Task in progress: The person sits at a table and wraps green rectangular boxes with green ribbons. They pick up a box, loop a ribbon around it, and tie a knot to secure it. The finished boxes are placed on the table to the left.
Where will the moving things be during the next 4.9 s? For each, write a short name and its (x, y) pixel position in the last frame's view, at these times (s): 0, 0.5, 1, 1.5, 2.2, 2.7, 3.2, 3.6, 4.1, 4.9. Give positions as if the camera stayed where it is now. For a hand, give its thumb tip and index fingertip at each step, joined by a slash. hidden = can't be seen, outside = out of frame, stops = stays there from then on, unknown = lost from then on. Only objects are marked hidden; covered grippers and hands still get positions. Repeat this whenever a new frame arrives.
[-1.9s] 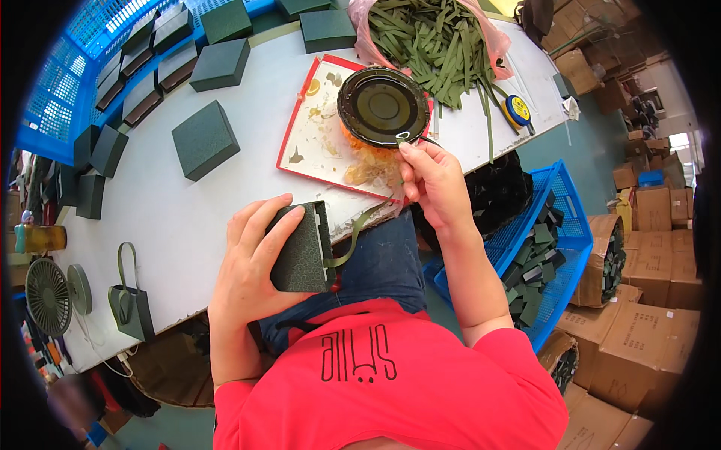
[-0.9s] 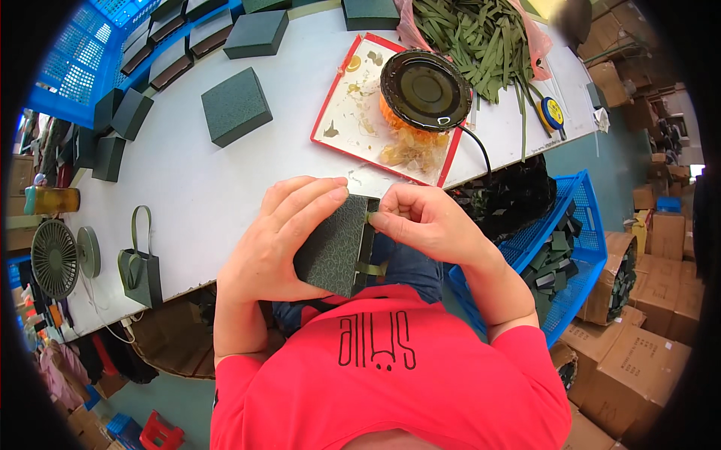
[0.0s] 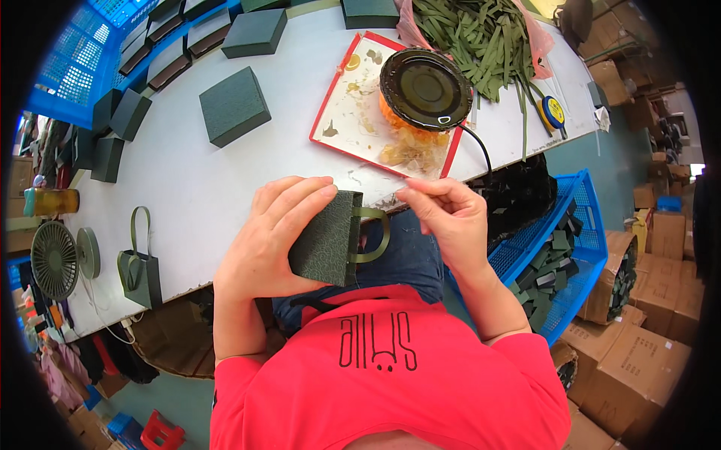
dark green box: (327, 238) (340, 250) (259, 201) (237, 184) (274, 200) (289, 201) (289, 202) (292, 205) (321, 225) (319, 220)
olive green ribbon: (385, 234) (374, 260) (330, 176) (231, 143) (281, 179) (289, 194) (288, 199) (289, 213) (314, 230) (315, 227)
olive green ribbon: (524, 123) (524, 123) (524, 123) (524, 128) (468, 173) (445, 175) (446, 176) (444, 174) (355, 246) (370, 234)
left hand: (327, 268)/(335, 191) (335, 273)/(357, 210) (275, 235)/(257, 169) (215, 199)/(205, 193) (281, 246)/(288, 221) (300, 239)/(302, 186) (299, 238)/(303, 186) (311, 241)/(300, 172) (337, 265)/(329, 172) (326, 252)/(327, 173)
right hand: (409, 195)/(408, 181) (365, 219)/(370, 225) (532, 150)/(528, 156) (525, 153)/(521, 164) (480, 162)/(471, 157) (460, 137)/(450, 144) (454, 126)/(452, 136) (456, 154)/(452, 161) (353, 249)/(366, 254) (383, 200)/(369, 205)

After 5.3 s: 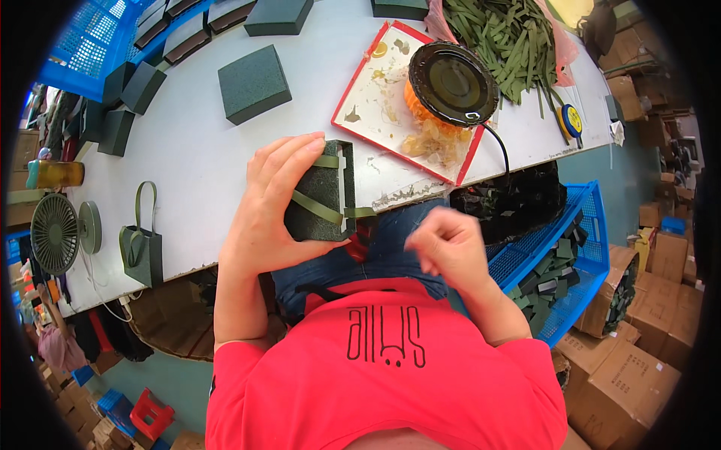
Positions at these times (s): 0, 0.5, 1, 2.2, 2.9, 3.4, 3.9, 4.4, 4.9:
dark green box: (321, 193) (320, 209) (303, 210) (324, 209) (346, 229) (347, 235) (338, 227) (352, 236) (342, 227)
olive green ribbon: (313, 206) (308, 222) (291, 221) (313, 220) (334, 239) (343, 246) (330, 240) (350, 251) (333, 240)
olive green ribbon: (366, 213) (405, 213) (410, 202) (422, 209) (408, 263) (402, 262) (384, 227) (399, 262) (381, 241)
left hand: (334, 233)/(322, 140) (332, 249)/(320, 164) (314, 249)/(299, 164) (333, 248)/(328, 166) (346, 265)/(361, 179) (343, 264)/(370, 194) (338, 261)/(354, 185) (345, 263)/(375, 201) (344, 255)/(359, 180)
right hand: (411, 230)/(409, 245) (458, 193)/(440, 178) (494, 166)/(477, 153) (471, 136)/(463, 150) (382, 205)/(388, 220) (379, 207)/(386, 221) (416, 199)/(421, 188) (379, 202)/(375, 203) (379, 230)/(378, 236)

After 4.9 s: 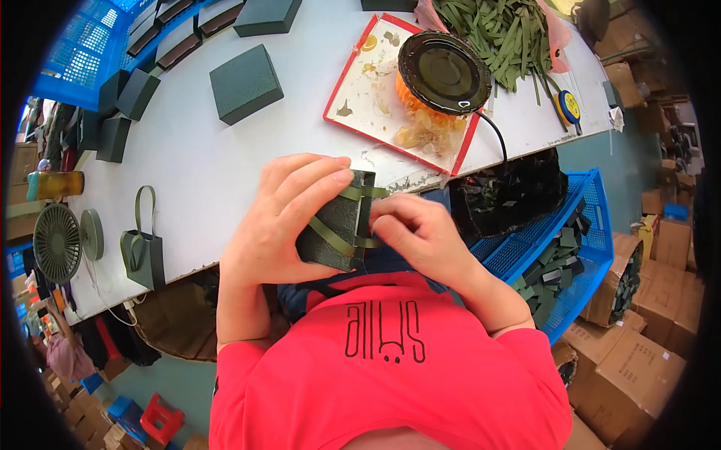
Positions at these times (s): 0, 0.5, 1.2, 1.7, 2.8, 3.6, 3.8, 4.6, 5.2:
dark green box: (337, 222) (317, 209) (303, 223) (262, 223) (136, 270) stops
dark green box: (246, 84) (246, 84) (246, 84) (246, 84) (246, 84) (246, 84) (246, 84) (246, 84) (259, 102)
olive green ribbon: (328, 235) (308, 221) (294, 235) (251, 233) (139, 210) stops
olive green ribbon: (377, 234) (427, 193) (392, 209) (396, 199) (148, 212) stops
left hand: (341, 250)/(350, 173) (331, 249)/(314, 153) (319, 262)/(299, 168) (292, 268)/(244, 169) (404, 226)/(418, 144) (442, 215)/(453, 202) (418, 200)/(421, 202) (390, 198)/(391, 193) (272, 145)/(258, 95)
right hand: (375, 224)/(375, 230) (623, 192)/(613, 175) (616, 223)/(611, 188) (434, 242)/(421, 250) (570, 185)/(502, 139) (515, 236)/(476, 208) (543, 191)/(520, 178) (527, 199)/(521, 204) (546, 110)/(546, 105)

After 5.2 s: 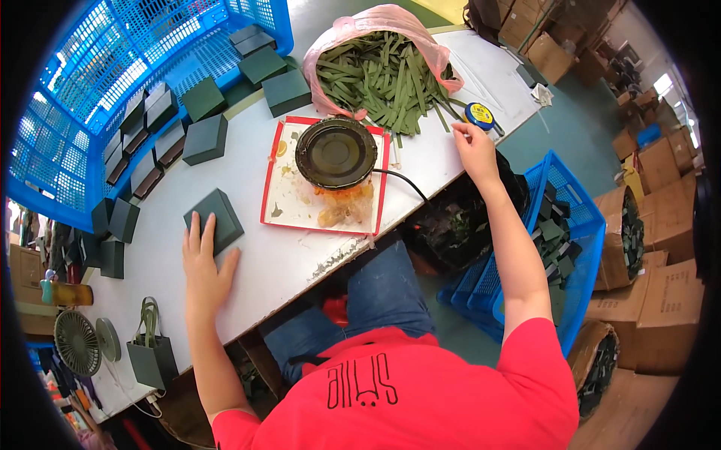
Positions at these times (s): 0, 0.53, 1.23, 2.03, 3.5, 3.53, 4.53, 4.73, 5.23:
dark green box: (214, 222) (229, 263) (233, 273) (228, 273) (234, 269) (237, 270) (286, 289) (295, 287) (304, 293)
olive green ribbon: hidden (417, 103) (437, 138) (379, 263) (371, 225) (366, 233) hidden hidden hidden
left hand: (234, 253)/(212, 216) (234, 298)/(213, 256) (255, 297)/(230, 244) (248, 291)/(208, 244) (257, 292)/(214, 243) (263, 294)/(220, 242) (300, 312)/(287, 252) (294, 311)/(290, 248) (307, 323)/(307, 252)
right hand: (456, 132)/(456, 127) (416, 97)/(422, 98) (438, 128)/(431, 121) (387, 200)/(384, 204) (369, 199)/(376, 207) (364, 210)/(370, 217) (308, 307)/(314, 310) (307, 301)/(313, 310) (321, 310)/(324, 321)

